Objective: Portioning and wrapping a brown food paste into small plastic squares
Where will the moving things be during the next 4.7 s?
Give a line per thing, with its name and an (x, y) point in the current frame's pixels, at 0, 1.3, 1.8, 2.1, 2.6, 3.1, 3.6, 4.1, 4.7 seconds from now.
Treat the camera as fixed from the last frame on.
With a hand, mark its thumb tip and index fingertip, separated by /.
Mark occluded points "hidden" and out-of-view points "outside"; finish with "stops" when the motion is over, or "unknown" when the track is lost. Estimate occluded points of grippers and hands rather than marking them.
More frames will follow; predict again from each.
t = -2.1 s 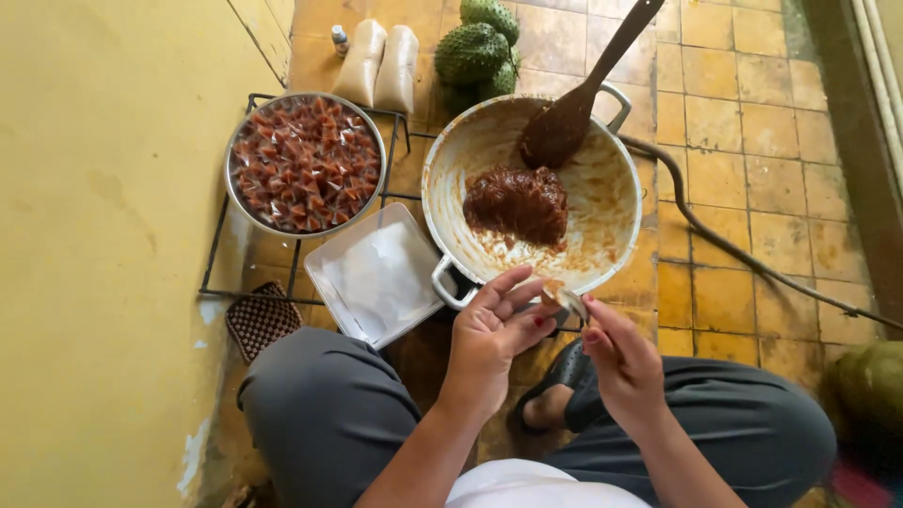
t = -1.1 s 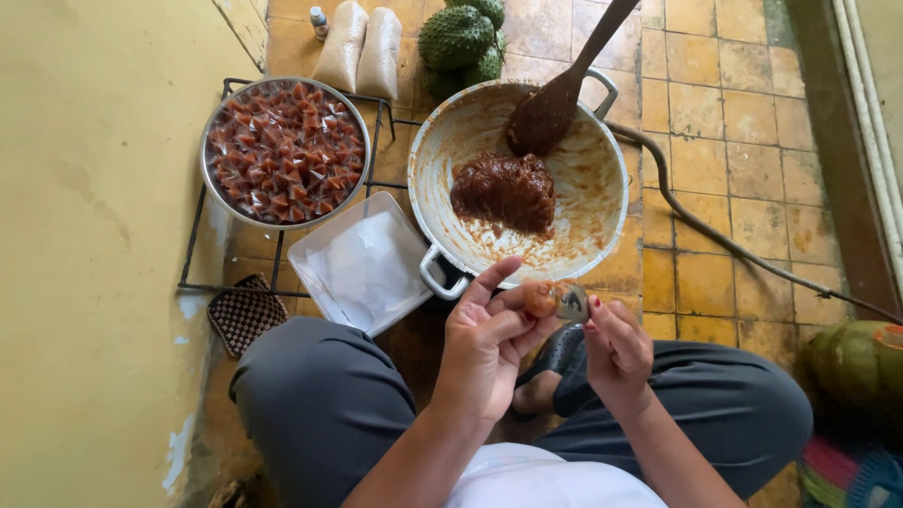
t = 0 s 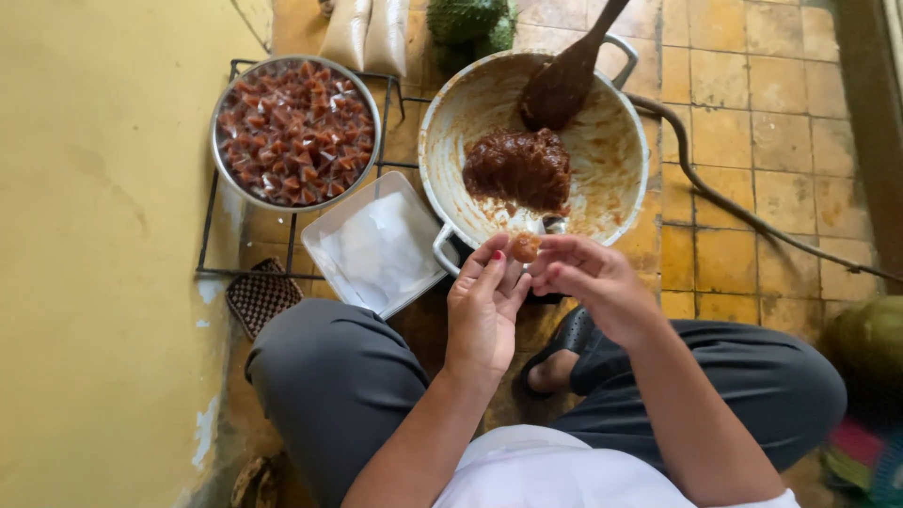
clear plastic square with brown paste: (525, 248) (624, 325) (603, 329) (611, 351) (630, 355) (618, 304) (591, 325) (589, 314) (586, 295)
left hand: (497, 254)/(502, 239) (628, 358)/(621, 312) (609, 356)/(600, 306) (608, 372)/(614, 332) (634, 377)/(633, 339) (582, 319)/(599, 288) (577, 304)/(580, 304) (578, 289)/(580, 291) (570, 292)/(573, 267)
right hand: (551, 269)/(540, 243) (669, 371)/(678, 328) (645, 343)/(662, 334) (631, 355)/(600, 280) (678, 358)/(590, 278) (632, 327)/(635, 322) (617, 297)/(599, 301) (612, 283)/(600, 292) (598, 308)/(602, 278)

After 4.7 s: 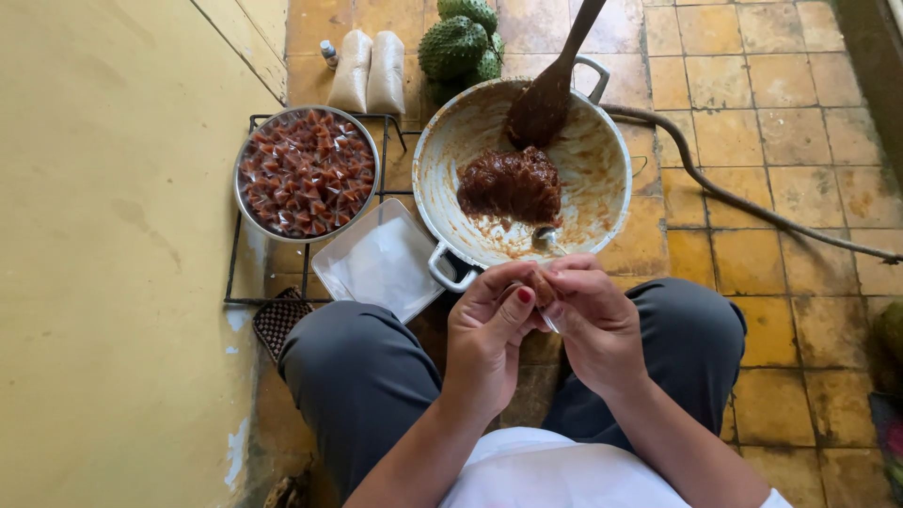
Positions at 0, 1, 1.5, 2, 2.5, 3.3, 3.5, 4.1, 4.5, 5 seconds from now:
clear plastic square with brown paste: (542, 292) (565, 309) (564, 306) (565, 304) (564, 308) (535, 280) (532, 282) (540, 286) (554, 291) (575, 312)
left hand: (525, 290)/(528, 267) (552, 325)/(553, 311) (547, 319)/(553, 307) (555, 324)/(551, 301) (562, 329)/(555, 319) (523, 288)/(527, 268) (517, 289)/(518, 263) (526, 295)/(519, 261) (538, 301)/(536, 270) (572, 328)/(568, 301)
right hand: (554, 304)/(555, 275) (580, 335)/(576, 312) (578, 322)/(577, 314) (582, 316)/(582, 308) (577, 322)/(575, 314) (546, 280)/(544, 265) (543, 277)/(545, 281) (555, 280)/(553, 281) (573, 300)/(552, 264) (592, 317)/(586, 303)

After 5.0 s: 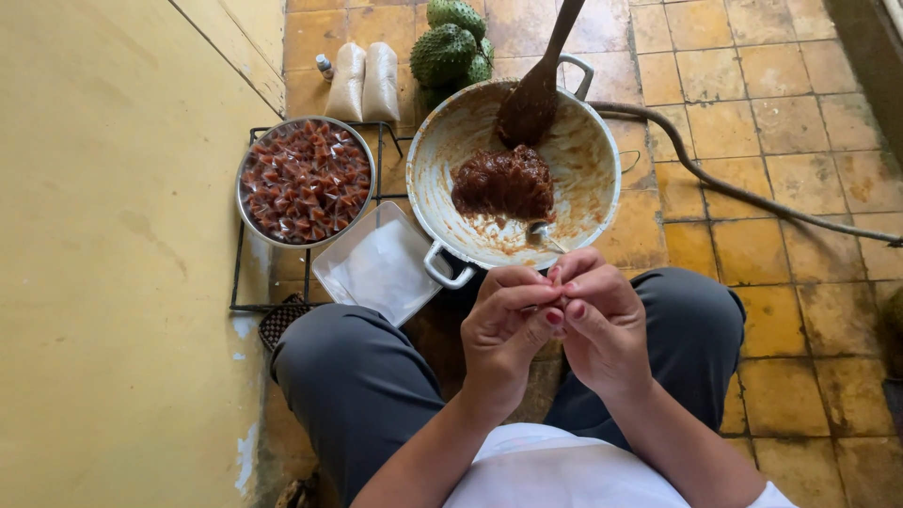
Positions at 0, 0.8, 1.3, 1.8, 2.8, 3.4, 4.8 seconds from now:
clear plastic square with brown paste: (559, 296) (533, 267) hidden hidden hidden hidden hidden
left hand: (555, 312)/(551, 286) (526, 282)/(525, 272) (368, 223)/(375, 225) (383, 266)/(366, 262) (362, 277)/(362, 264) (376, 267)/(365, 275) (377, 270)/(381, 265)
right hand: (575, 300)/(569, 288) (551, 283)/(545, 274) (641, 240)/(642, 220) (633, 238)/(636, 226) (637, 253)/(642, 242) (629, 252)/(628, 242) (627, 262)/(623, 248)

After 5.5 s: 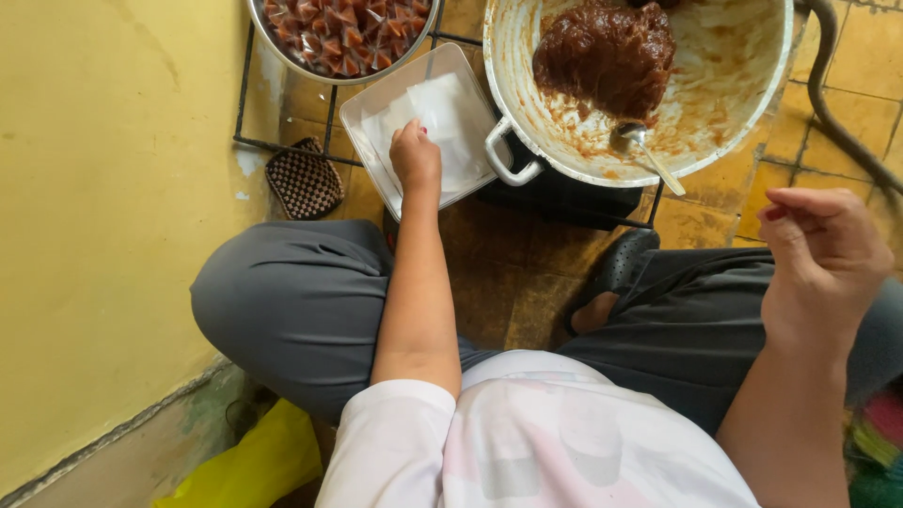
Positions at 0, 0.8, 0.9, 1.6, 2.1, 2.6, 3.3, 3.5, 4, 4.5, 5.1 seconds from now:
small metal spoon: (648, 155) (648, 155) (648, 155) (648, 155) (634, 149) (626, 79) (600, 88) (603, 73) (608, 86) (600, 96) (609, 104)
clear plastic square with brown paste: (411, 124) (439, 121) (456, 137) (358, 163) (520, 206) (505, 194) stops
left hand: (417, 136)/(421, 125) (437, 140)/(443, 83) (443, 165)/(457, 95) (342, 165)/(351, 133) (505, 203)/(526, 195) (501, 185)/(490, 210) (500, 176)/(498, 199) stops
right hand: (774, 208)/(780, 193) (631, 191)/(627, 174) (561, 153)/(568, 122) (443, 126)/(426, 105) (659, 187)/(663, 168) (644, 115)/(630, 86) (629, 130)/(615, 87) (629, 109)/(614, 71) (633, 123)/(620, 84) (639, 129)/(608, 95) (637, 126)/(617, 102)

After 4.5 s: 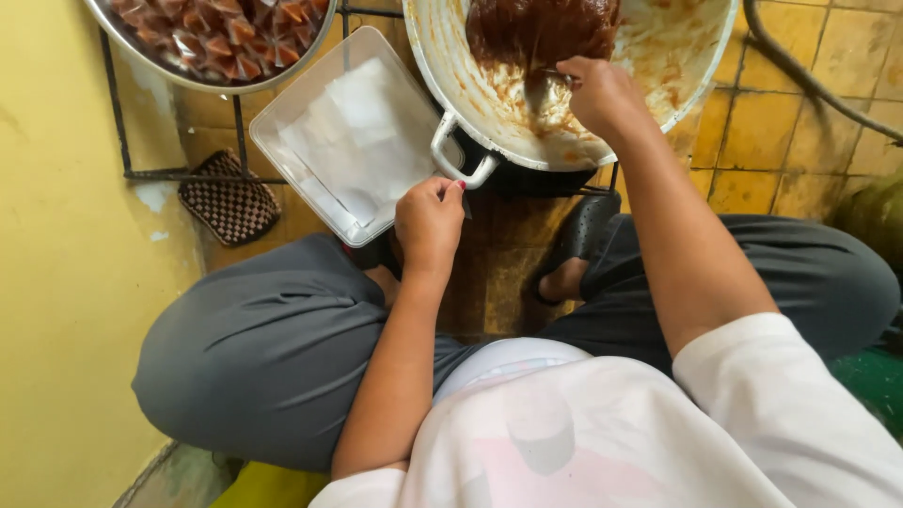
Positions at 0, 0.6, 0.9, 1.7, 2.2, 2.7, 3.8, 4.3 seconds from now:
small metal spoon: (553, 73) (562, 78) (560, 71) (568, 76) (554, 79) (577, 75) (573, 72) (556, 91)
right hand: (598, 104)/(559, 65) (594, 98)/(569, 70) (586, 89)/(569, 70) (603, 103)/(581, 65) (590, 100)/(563, 82) (610, 94)/(577, 72) (622, 103)/(584, 65) (602, 110)/(570, 79)

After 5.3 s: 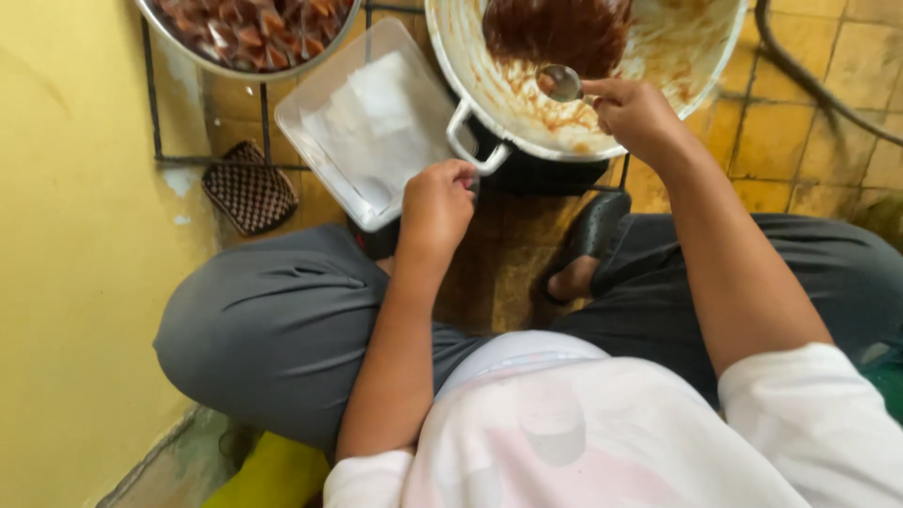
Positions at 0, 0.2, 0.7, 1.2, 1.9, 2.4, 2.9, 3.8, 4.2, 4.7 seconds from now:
small metal spoon: (570, 86) (609, 61) (618, 155) (606, 179) (610, 185) (695, 76) (674, 90) (629, 121) stops
clear plastic square with brown paste: (471, 186) (506, 166) (575, 161) (568, 183) (575, 177) (528, 140) (539, 139) (606, 209) (653, 226) (676, 238)
left hand: (462, 194)/(476, 173) (487, 168)/(507, 149) (584, 192)/(572, 131) (575, 197)/(557, 130) (568, 199)/(550, 140) (523, 164)/(499, 112) (513, 155)/(505, 118) (584, 187)/(591, 180) (640, 251)/(639, 193) (676, 258)/(669, 204)
right hand: (603, 103)/(576, 88) (645, 112)/(626, 58) (641, 212)/(654, 157) (618, 208)/(628, 173) (618, 212)/(630, 180) (699, 125)/(707, 93) (590, 100)/(578, 95) (658, 213)/(633, 193) (703, 248)/(694, 178) (732, 264)/(740, 262)

